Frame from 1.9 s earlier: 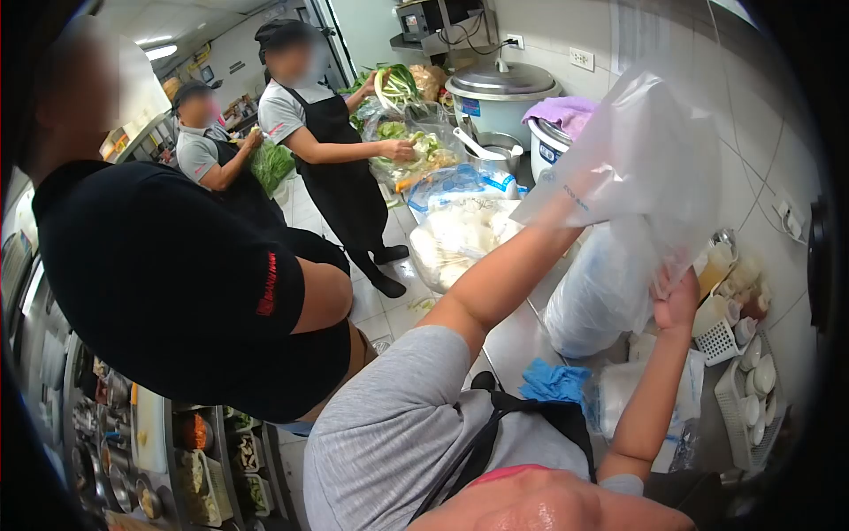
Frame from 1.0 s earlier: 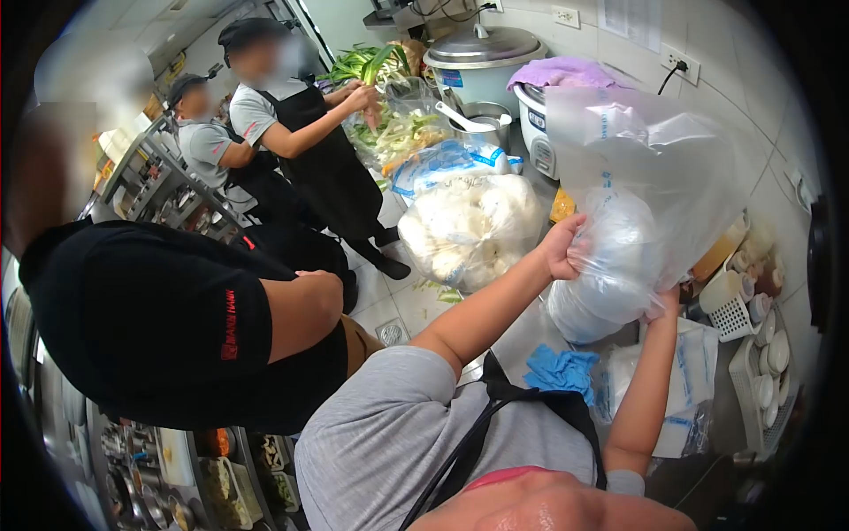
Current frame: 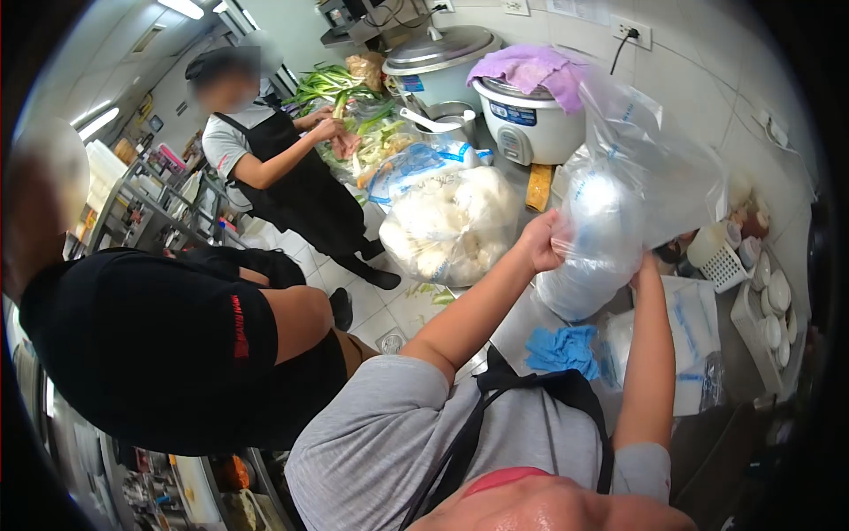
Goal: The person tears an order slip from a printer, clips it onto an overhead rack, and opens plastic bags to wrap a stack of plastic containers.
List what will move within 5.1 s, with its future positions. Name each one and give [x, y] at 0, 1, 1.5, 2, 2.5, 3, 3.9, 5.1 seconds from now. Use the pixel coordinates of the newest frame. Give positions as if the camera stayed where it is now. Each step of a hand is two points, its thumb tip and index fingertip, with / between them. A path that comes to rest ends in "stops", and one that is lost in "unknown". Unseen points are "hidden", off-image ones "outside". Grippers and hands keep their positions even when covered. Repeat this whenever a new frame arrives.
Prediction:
clear plastic bag with blue print: [634, 179] [627, 236] [639, 210] [616, 222] [585, 233] [583, 246] [584, 247] [592, 237]
wrapped stack of plastic containers: [590, 246] [590, 246] [590, 246] [590, 246] [576, 241] [569, 248] [569, 244] [579, 221]
left hand: [558, 208]/[571, 215] [558, 241]/[559, 245] [588, 219]/[585, 232] [569, 232]/[570, 244] [554, 243]/[566, 254] [549, 227]/[555, 240] [542, 221]/[556, 233] [554, 245]/[563, 252]
right hand: [643, 230]/[628, 231] [634, 258]/[625, 255] [644, 238]/[636, 235] [645, 243]/[644, 242] [595, 179]/[612, 177] [596, 202]/[604, 185] [589, 191]/[601, 185] [603, 206]/[607, 196]

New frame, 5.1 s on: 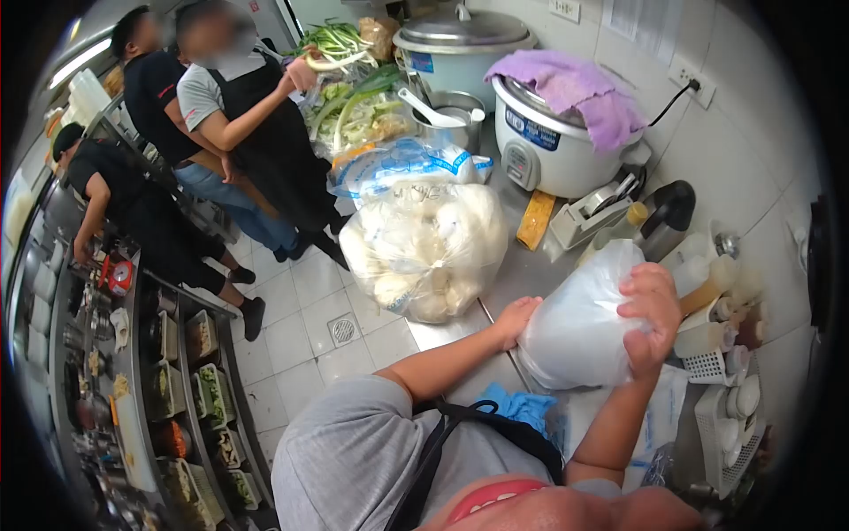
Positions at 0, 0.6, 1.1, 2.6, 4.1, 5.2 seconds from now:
clear plastic bag with blue print: [586, 323] [569, 262] [558, 232] [588, 310] [590, 308] [610, 305]
wrapped stack of plastic containers: [584, 327] [564, 269] [554, 233] [583, 313] [589, 310] [604, 305]
left hand: [538, 299]/[545, 308] [516, 306]/[520, 314] [522, 307]/[529, 317] [553, 313]/[545, 318] [543, 297]/[542, 301] unknown
right hand: [624, 339]/[631, 312] [637, 328]/[642, 317] [598, 328]/[605, 324] [625, 250]/[637, 275] [629, 259]/[639, 276] unknown

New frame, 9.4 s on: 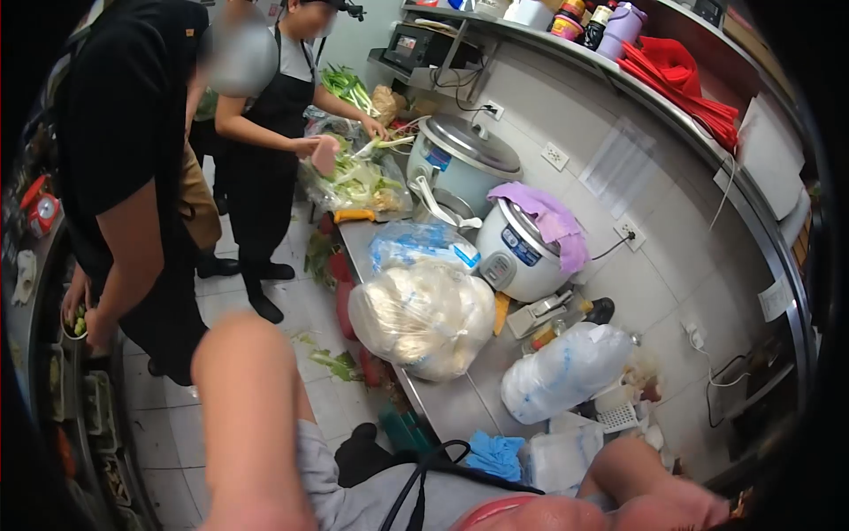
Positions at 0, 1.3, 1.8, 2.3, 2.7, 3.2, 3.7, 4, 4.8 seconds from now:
clear plastic bag with blue print: hidden hidden hidden hidden hidden [553, 461] [526, 408] [500, 399] [501, 451]
crumpled blue gloves: [495, 454] [495, 454] [501, 436] [493, 440] [499, 438] [523, 451] stops
right hand: [619, 529]/[658, 520] [511, 440]/[514, 444] [491, 444]/[500, 441] [537, 470]/[545, 463] [543, 466]/[546, 465] [522, 469]/[539, 461] [540, 471]/[573, 451] [493, 471]/[503, 452] [529, 447]/[527, 440]

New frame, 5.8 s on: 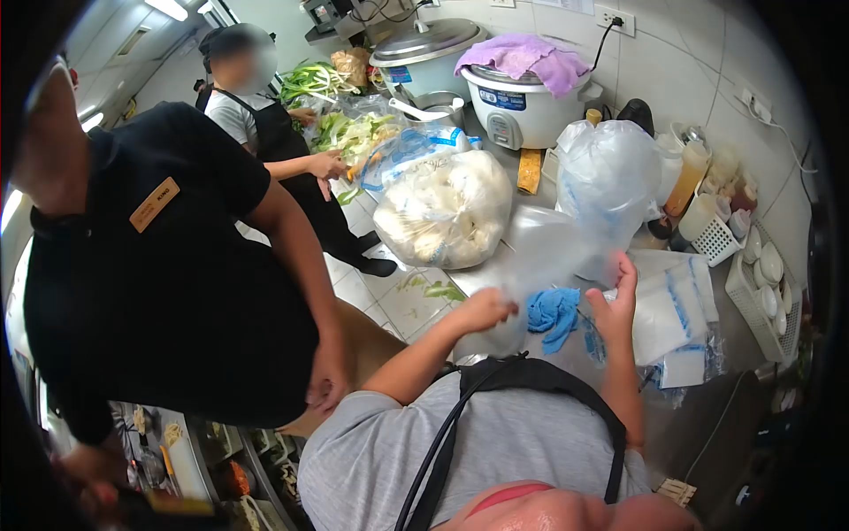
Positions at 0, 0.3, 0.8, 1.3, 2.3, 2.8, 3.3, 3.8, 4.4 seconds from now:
clear plastic bag with blue print: [544, 272] [470, 249] [485, 276] [483, 282] [505, 308] [581, 307] [610, 133] [613, 166] [610, 199]
left hand: [514, 312]/[513, 311] [473, 249]/[499, 252] [486, 271]/[511, 282] [531, 324]/[531, 314] [475, 249]/[474, 253] [528, 298]/[520, 298] [564, 125]/[585, 127] [570, 171]/[584, 173] [566, 202]/[576, 201]
right hand: [589, 290]/[611, 258] [545, 334]/[547, 298] [567, 310]/[563, 317] [537, 325]/[542, 316] [532, 319]/[531, 301] [634, 266]/[626, 255] [642, 129]/[644, 129] [635, 178]/[625, 187] [625, 222]/[615, 220]

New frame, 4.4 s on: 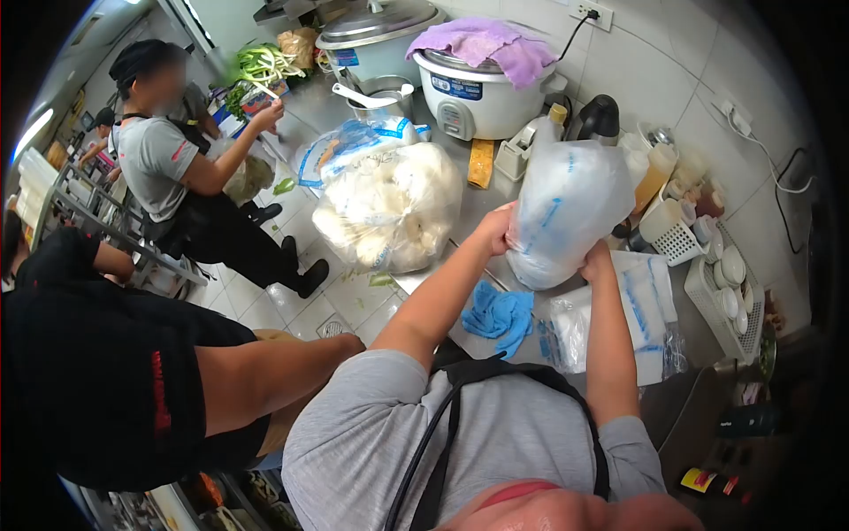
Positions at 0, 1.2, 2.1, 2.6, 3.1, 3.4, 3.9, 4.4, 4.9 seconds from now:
wrapped stack of plastic containers: [564, 219] [567, 219] [557, 201] [545, 208] [547, 219] [555, 203] [549, 226] [544, 215] [562, 197]
clear plastic bag with blue print: [570, 202] [573, 206] [563, 193] [550, 203] [552, 210] [561, 193] [554, 214] [544, 208] [564, 186]
left hand: [522, 204]/[533, 203] [514, 220]/[521, 228] [516, 225]/[511, 228] [486, 194]/[496, 202] [497, 230]/[508, 238] [498, 235]/[507, 244] [499, 240]/[506, 247] [495, 189]/[510, 199] [504, 229]/[505, 238]
right hand: [584, 225]/[573, 222] [592, 136]/[610, 132] [576, 162]/[593, 123] [551, 158]/[571, 153] [557, 129]/[552, 105] [390, 441]/[326, 382] [531, 161]/[556, 139] [536, 180]/[557, 172] [442, 300]/[409, 208]

